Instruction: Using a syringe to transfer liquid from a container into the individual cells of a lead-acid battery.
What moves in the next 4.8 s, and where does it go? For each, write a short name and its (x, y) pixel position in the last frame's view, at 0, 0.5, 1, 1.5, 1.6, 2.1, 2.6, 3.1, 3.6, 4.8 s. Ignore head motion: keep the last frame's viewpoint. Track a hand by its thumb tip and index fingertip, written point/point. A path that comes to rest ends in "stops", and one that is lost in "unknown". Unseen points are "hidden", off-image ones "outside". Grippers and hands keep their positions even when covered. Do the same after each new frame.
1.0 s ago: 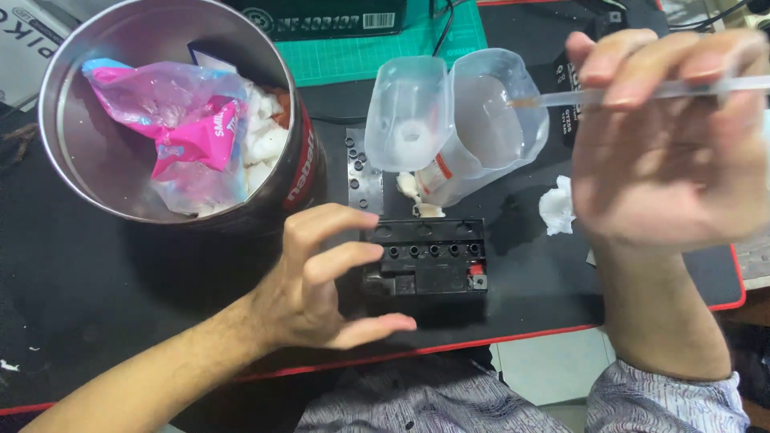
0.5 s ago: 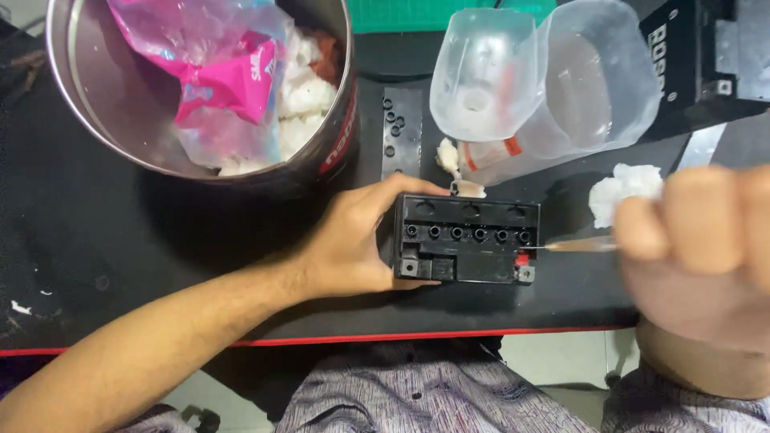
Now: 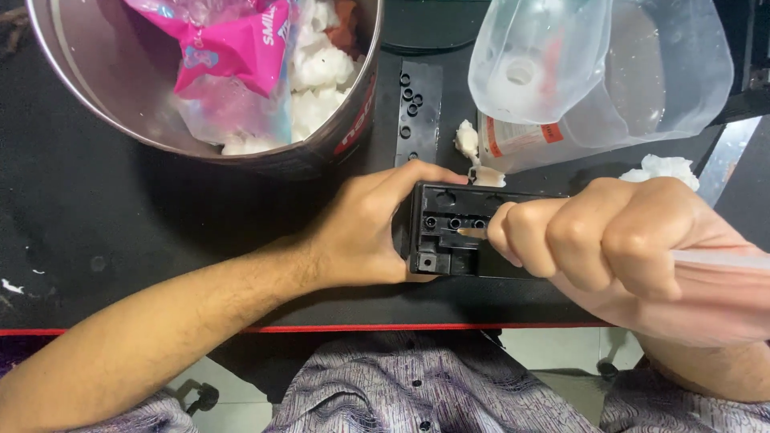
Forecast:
clear plastic syringe with needle: (614, 249) (588, 238) (571, 234) (571, 233) (571, 233) (575, 233) (600, 234) (595, 235) (604, 231) (625, 226)
right hand: (688, 292)/(674, 279) (670, 277)/(647, 265) (636, 263)/(632, 259) (635, 255)/(633, 258) (645, 254)/(633, 256) (650, 253)/(633, 258) (656, 246)/(670, 256) (631, 246)/(658, 249) (647, 246)/(671, 249) (670, 231)/(694, 242)

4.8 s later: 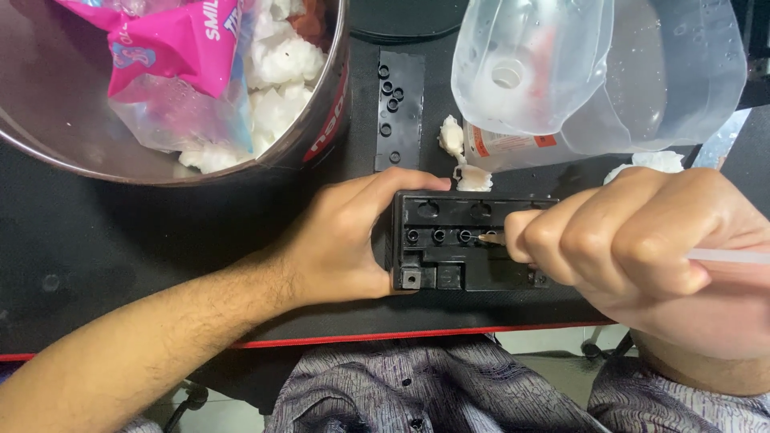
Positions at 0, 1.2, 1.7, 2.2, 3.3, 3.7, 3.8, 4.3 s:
clear plastic syringe with needle: (628, 250) (665, 245) (697, 239) (692, 240) (708, 236) (734, 235) (734, 236) outside
right hand: (685, 266)/(702, 266) (722, 263)/(743, 265) (744, 266)/outside (736, 253)/outside (668, 285)/outside outside outside outside

